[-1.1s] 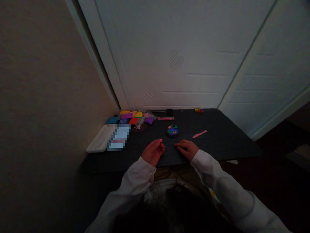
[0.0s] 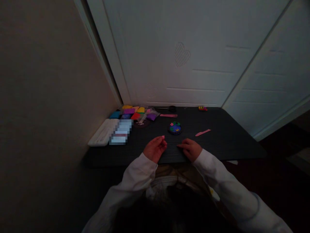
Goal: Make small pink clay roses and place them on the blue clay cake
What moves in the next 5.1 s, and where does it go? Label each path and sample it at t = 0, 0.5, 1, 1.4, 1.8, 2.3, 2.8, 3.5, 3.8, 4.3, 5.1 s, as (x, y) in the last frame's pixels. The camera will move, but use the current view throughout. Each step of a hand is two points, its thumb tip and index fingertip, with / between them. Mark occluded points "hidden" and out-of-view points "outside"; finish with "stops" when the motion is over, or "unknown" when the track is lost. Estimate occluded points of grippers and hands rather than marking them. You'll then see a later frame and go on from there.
small pink clay rose: (163, 137) (163, 137) (163, 137) (163, 137) (163, 137) (163, 137) (163, 137) (163, 137) (163, 137) (163, 137) (170, 155)
tiny pink clay petal: (178, 146) (178, 146) (178, 146) (179, 145) (180, 147) (180, 147) (180, 147) (180, 146) (180, 146) (181, 146) (182, 151)
left hand: (162, 139)/(163, 137) (162, 139)/(163, 137) (162, 139)/(163, 137) (161, 139)/(163, 137) (162, 139)/(163, 137) (162, 139)/(163, 137) (162, 139)/(164, 138) (162, 140)/(164, 138) (162, 139)/(163, 138) (162, 139)/(164, 137) (171, 156)/(170, 157)
right hand: (184, 150)/(177, 146) (184, 150)/(177, 147) (184, 150)/(177, 147) (185, 148)/(178, 145) (182, 147)/(179, 146) (181, 147)/(179, 145) (181, 147)/(180, 147) (181, 147)/(180, 145) (181, 147)/(179, 145) (181, 147)/(180, 146) (184, 153)/(184, 151)

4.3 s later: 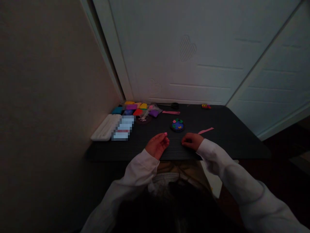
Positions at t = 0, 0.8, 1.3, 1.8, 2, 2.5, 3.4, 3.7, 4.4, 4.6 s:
small pink clay rose: (166, 134) (173, 151) (179, 165) (182, 173) (184, 177) (181, 174) (167, 146) stops
tiny pink clay petal: (183, 144) (186, 148) (185, 157) (186, 165) (186, 167) (189, 165) (182, 143) stops
left hand: (164, 136)/(166, 134) (175, 152)/(174, 153) (180, 166)/(178, 160) (180, 179)/(180, 162) (181, 184)/(183, 171) (180, 179)/(180, 167) (166, 148)/(165, 145) stops
right hand: (183, 144)/(182, 144) (188, 150)/(188, 148) (188, 161)/(189, 158) (190, 172)/(187, 166) (190, 173)/(187, 167) (191, 172)/(190, 167) (187, 142)/(187, 144) (183, 142)/(181, 142) (185, 143)/(182, 145) (186, 143)/(182, 144)

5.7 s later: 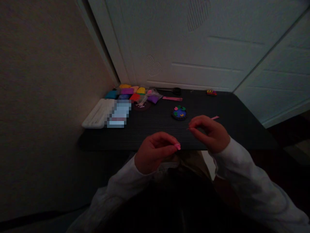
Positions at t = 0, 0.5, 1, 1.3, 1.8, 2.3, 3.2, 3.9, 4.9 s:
small pink clay rose: (178, 146) (184, 166) (183, 159) (183, 158) (184, 159) (184, 158) (186, 160) (187, 159) (187, 152)
tiny pink clay petal: (190, 127) (191, 156) (188, 153) (187, 153) (185, 155) (185, 155) hidden hidden hidden
left hand: (177, 150)/(175, 144) (182, 168)/(180, 158) (182, 161)/(180, 155) (181, 160)/(180, 155) (182, 161)/(181, 155) (181, 159)/(180, 154) (184, 163)/(181, 155) (186, 161)/(183, 154) (185, 153)/(184, 148)
right hand: (192, 132)/(191, 130) (197, 165)/(200, 156) (194, 160)/(195, 149) (191, 158)/(191, 147) (192, 159)/(189, 147) (193, 160)/(189, 147) (192, 163)/(187, 158) (191, 164)/(187, 159) (190, 156)/(189, 152)

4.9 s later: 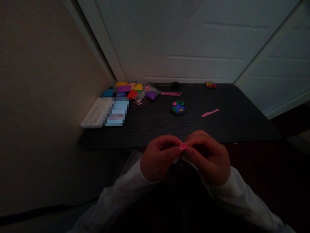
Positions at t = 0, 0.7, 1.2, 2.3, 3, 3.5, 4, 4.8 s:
small pink clay rose: (184, 147) (175, 134) (162, 116) (163, 109) stops
clear bag of pink clay: (148, 88) (148, 88) (148, 88) (145, 84) (171, 92) (171, 98) (172, 100) (179, 107)
left hand: (182, 148)/(181, 143) (174, 138)/(174, 134) (161, 118)/(161, 117) (147, 89)/(148, 91) (173, 100)/(174, 101) (172, 103)/(174, 103) (170, 102)/(172, 103) (176, 111)/(179, 107)
right hand: (187, 151)/(185, 147) (183, 141)/(181, 139) (188, 111)/(192, 107) (188, 107)/(187, 105) (180, 106)/(177, 97) (180, 106)/(174, 98) (178, 105)/(172, 97) (184, 106)/(177, 100)

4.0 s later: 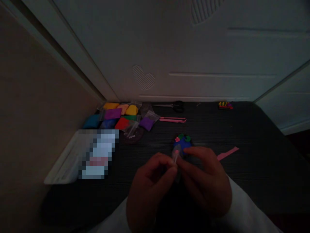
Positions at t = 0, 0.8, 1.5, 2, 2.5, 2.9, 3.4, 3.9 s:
small pink clay rose: (163, 161) (163, 161) (163, 161) (164, 160) (168, 163) (165, 157) (155, 152) (154, 156)
clear bag of pink clay: (177, 160) (187, 171) (142, 118) stops
black-handled scissors: (172, 106) (172, 106) (172, 106) (172, 106) (172, 106) (172, 106) (172, 106) (187, 107)
left hand: (174, 169)/(176, 170) (182, 185)/(188, 172) (139, 124)/(138, 111) (162, 165)/(165, 160) (168, 166)/(168, 163) (166, 161)/(165, 158) (158, 155)/(158, 153) (156, 159)/(155, 155)
right hand: (186, 172)/(177, 158) (197, 183)/(185, 173) (203, 164)/(197, 156) (205, 161)/(200, 154) (204, 159)/(199, 153) (199, 127)/(194, 123) (179, 108)/(175, 104) (196, 115)/(192, 106)

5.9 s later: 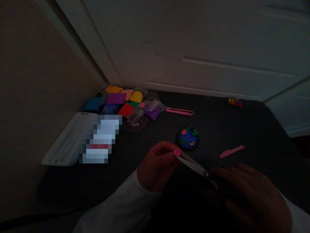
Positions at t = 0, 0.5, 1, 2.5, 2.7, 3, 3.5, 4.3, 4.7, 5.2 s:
small pink clay rose: (177, 152) (176, 153) (176, 153) (171, 147) stops
black-handled scissors: (207, 174) (208, 175) (209, 174) (214, 128) (210, 125) (207, 124) hidden hidden hidden hidden
left hand: (176, 154)/(173, 151) (176, 155)/(173, 151) (175, 156)/(173, 151) (136, 123)/(136, 123) (128, 105)/(126, 102) (145, 103)/(145, 101) (146, 109)/(148, 105) (143, 106)/(146, 101) (142, 105)/(142, 100) (142, 110)/(148, 102)
right hand: (227, 192)/(214, 173) (227, 194)/(214, 173) (229, 194)/(216, 174) (223, 136)/(216, 130) (218, 132)/(211, 127) (217, 128)/(208, 124) (159, 105)/(151, 98) (146, 102)/(148, 104) (146, 103)/(147, 103) (154, 104)/(154, 104)

